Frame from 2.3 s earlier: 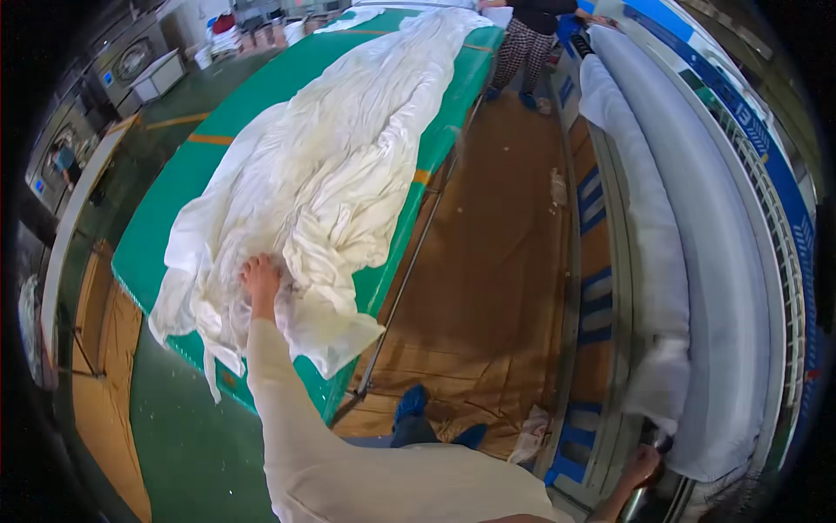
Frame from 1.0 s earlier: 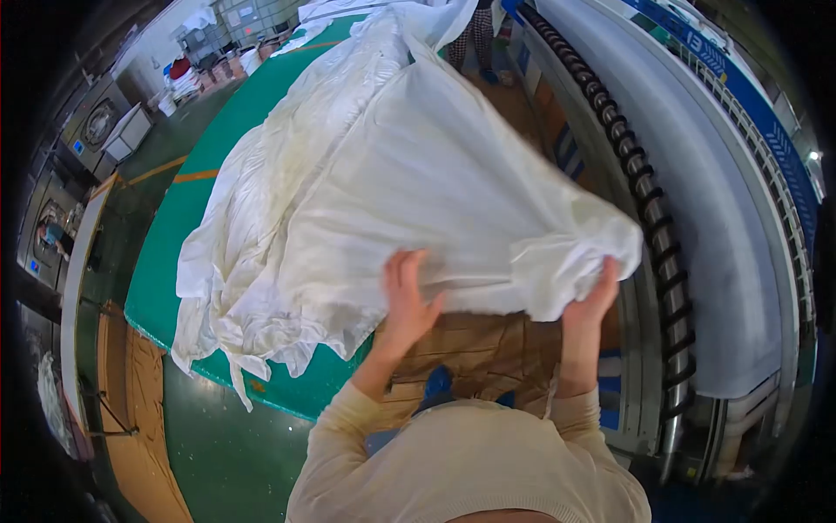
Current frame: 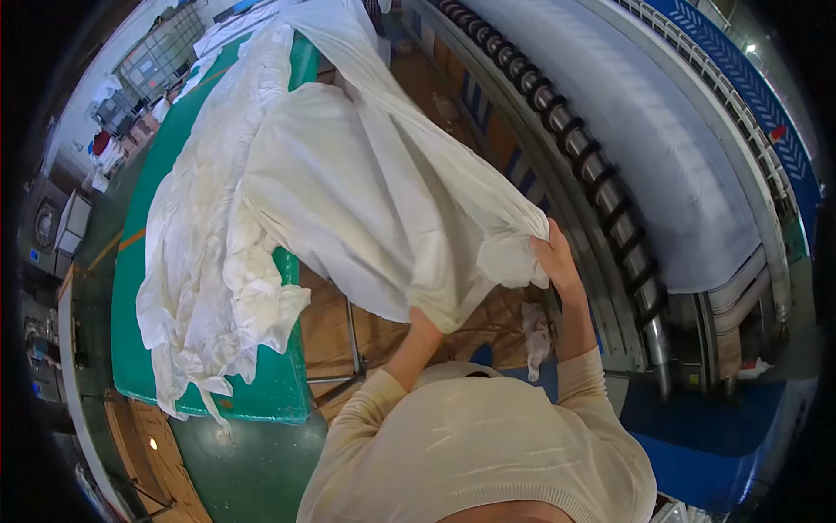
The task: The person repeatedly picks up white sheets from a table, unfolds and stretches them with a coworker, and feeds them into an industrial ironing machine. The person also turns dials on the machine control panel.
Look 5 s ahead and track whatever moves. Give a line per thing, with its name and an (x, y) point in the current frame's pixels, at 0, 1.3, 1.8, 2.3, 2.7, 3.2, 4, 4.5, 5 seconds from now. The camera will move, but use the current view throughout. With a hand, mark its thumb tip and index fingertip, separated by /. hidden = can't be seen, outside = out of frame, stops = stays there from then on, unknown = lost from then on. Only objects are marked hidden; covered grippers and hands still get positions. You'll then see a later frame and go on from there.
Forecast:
white sheet: (392, 196) (410, 157) (400, 204) (365, 208) (361, 201) (429, 183) (430, 183) (443, 167) (447, 176)
left hand: (439, 288)/(443, 270) (450, 299)/(431, 271) (336, 280)/(327, 260) (338, 239)/(294, 202) (219, 286)/(209, 270) (365, 325)/(353, 317) (471, 331)/(463, 306) (473, 333)/(472, 311) (464, 336)/(465, 310)
right hand: (534, 235)/(536, 219) (469, 216)/(445, 219) (545, 230)/(529, 242) (411, 255)/(398, 266) (454, 263)/(443, 270) (526, 260)/(520, 252) (486, 297)/(483, 277) (508, 301)/(506, 290) (529, 303)/(528, 299)

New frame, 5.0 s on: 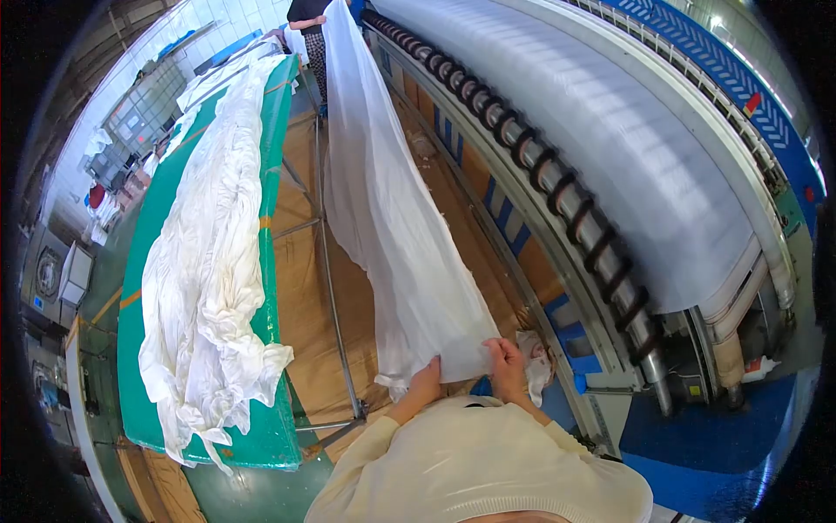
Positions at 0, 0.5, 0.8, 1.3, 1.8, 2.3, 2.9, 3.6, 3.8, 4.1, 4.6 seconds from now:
white sheet: (398, 229) (405, 234) (399, 243) (410, 249) (438, 249) (499, 233) (537, 184) (577, 172) (576, 174) (577, 160) (267, 138)
left hand: (437, 382)/(436, 357) (428, 383)/(430, 362) (434, 384)/(434, 363) (467, 383)/(467, 369) (469, 386)/(468, 367) (528, 353)/(540, 321) (635, 303)/(659, 279) (669, 299)/(690, 280) (642, 336)/(659, 327) (484, 350)/(488, 341) (228, 358)/(209, 357)
right hand: (492, 347)/(492, 343) (491, 372)/(496, 350) (498, 368)/(495, 344) (478, 384)/(467, 361) (491, 385)/(482, 366) (631, 321)/(622, 309) (717, 245)/(716, 233) (715, 225)/(725, 208) (709, 225)/(724, 209) (715, 233)/(726, 221) (409, 370)/(406, 367)

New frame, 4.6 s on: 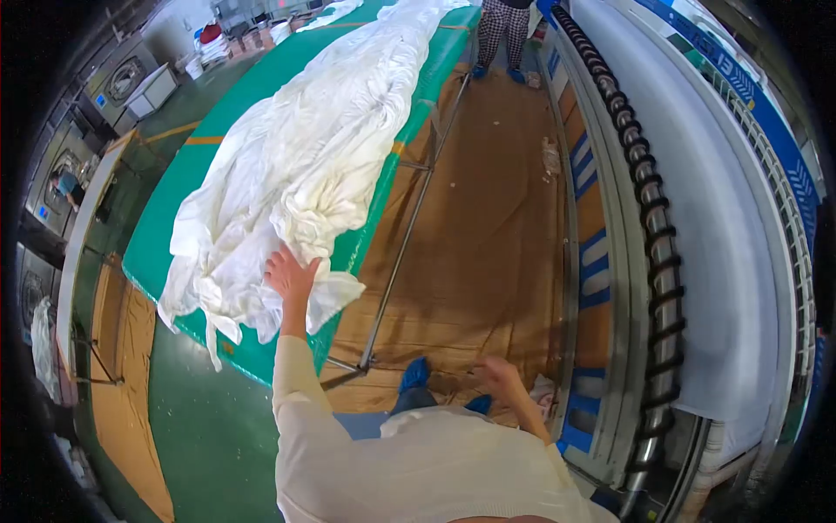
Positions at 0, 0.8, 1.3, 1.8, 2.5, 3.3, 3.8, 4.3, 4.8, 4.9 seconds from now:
white sheet: (320, 203) (312, 213) (286, 216) (297, 161) (428, 150) (505, 228) (571, 257) (582, 260) (581, 215) (591, 216)
left hand: (307, 258)/(285, 245) (280, 289)/(267, 277) (225, 237)/(218, 227) (213, 130)/(221, 132) (462, 209)/(480, 184) (581, 329)/(605, 315) (499, 339)/(503, 365) (462, 221)/(470, 218) (543, 347)/(558, 342) (527, 336)/(539, 329)
right hand: (486, 366)/(483, 361) (328, 317)/(325, 293) (306, 348)/(311, 325) (311, 344)/(314, 324) (347, 276)/(352, 262) (580, 323)/(581, 306) (645, 390)/(667, 370) (651, 402)/(652, 381) (630, 364)/(622, 344) (629, 364)/(623, 342)

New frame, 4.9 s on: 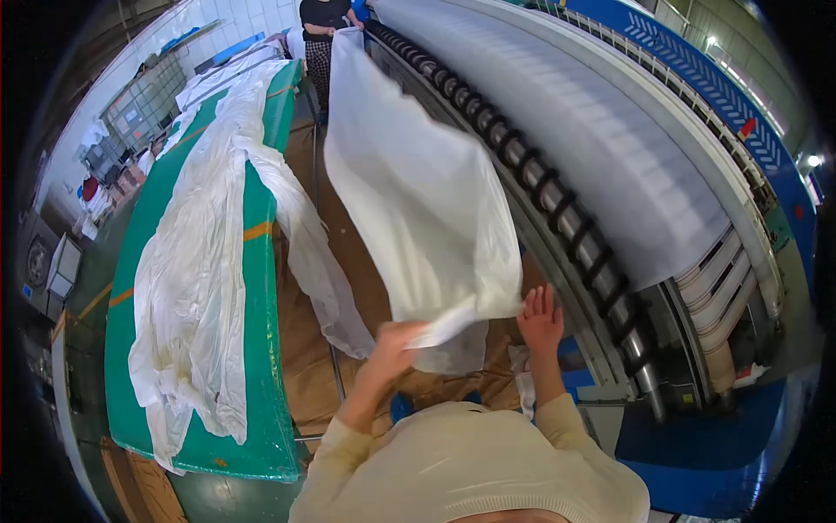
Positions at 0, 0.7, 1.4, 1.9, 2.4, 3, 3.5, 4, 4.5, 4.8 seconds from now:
white sheet: (418, 203) (340, 284) (372, 260) (407, 226) (419, 228) (401, 248) (398, 236) (392, 243) (403, 237) (442, 243)
left hand: (420, 344)/(427, 332) (239, 391)/(199, 376) (256, 359)/(237, 351) (404, 370)/(389, 353) (387, 371)/(391, 353) (368, 389)/(365, 381) (393, 385)/(392, 374) (381, 389)/(377, 378) (384, 376)/(377, 368) (428, 376)/(428, 363)
right hand: (563, 304)/(543, 289) (382, 346)/(379, 353) (521, 294)/(501, 287) (385, 345)/(382, 339) (477, 324)/(469, 325) (459, 355)/(454, 360) (463, 367)/(465, 369) (469, 375)/(469, 378) (481, 355)/(483, 360) (556, 332)/(554, 343)

